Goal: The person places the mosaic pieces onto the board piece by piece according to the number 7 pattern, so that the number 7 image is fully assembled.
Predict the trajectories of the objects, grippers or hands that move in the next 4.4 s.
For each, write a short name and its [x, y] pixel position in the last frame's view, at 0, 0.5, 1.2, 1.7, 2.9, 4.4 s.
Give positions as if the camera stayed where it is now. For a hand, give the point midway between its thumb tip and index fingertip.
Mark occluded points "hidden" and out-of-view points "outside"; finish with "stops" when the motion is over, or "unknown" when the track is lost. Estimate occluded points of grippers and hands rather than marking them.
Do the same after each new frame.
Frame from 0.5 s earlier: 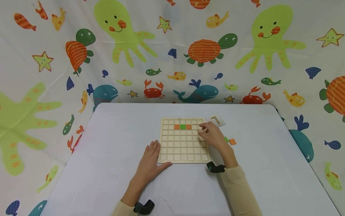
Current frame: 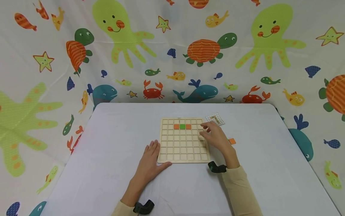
right hand: [198, 129] [201, 129] [205, 129] [209, 129] [219, 134] [221, 138]

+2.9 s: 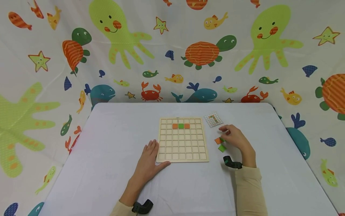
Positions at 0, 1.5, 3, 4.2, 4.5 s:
green square mosaic tile: [223, 139] [224, 137] [225, 134] [221, 130] [218, 128]

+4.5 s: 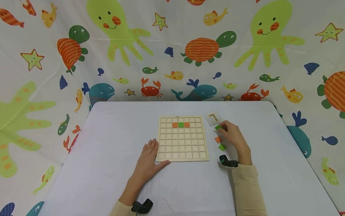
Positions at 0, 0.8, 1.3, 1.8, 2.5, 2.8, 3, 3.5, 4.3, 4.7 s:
green square mosaic tile: [218, 127] [208, 126] [201, 127] [195, 128] [187, 130] stops
right hand: [216, 128] [206, 127] [199, 128] [193, 128] [184, 130] [185, 130] [185, 130] [185, 131] stops

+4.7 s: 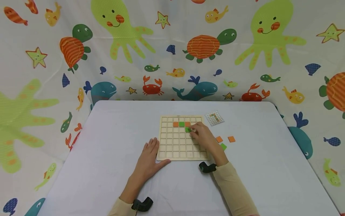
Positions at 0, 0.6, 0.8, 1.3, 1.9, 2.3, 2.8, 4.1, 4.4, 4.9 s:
right hand: [186, 131] [192, 129] [195, 128] [201, 128] [206, 130] [209, 132] [213, 135] [216, 139] [216, 138] [216, 135]

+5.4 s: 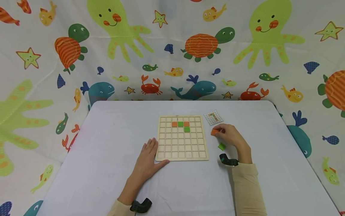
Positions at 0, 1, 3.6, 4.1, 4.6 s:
orange square mosaic tile: [215, 133] [208, 131] [189, 134] stops
right hand: [212, 132] [206, 131] [185, 135] stops

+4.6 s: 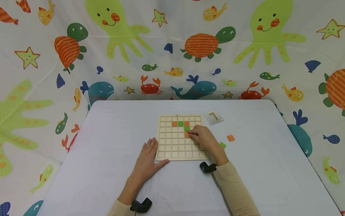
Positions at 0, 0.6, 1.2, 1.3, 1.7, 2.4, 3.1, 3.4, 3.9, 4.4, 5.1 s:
right hand: [185, 135] [185, 135] [185, 135] [185, 135] [187, 135] [190, 133] [192, 133] [194, 134] [198, 136] [204, 136] [211, 138]

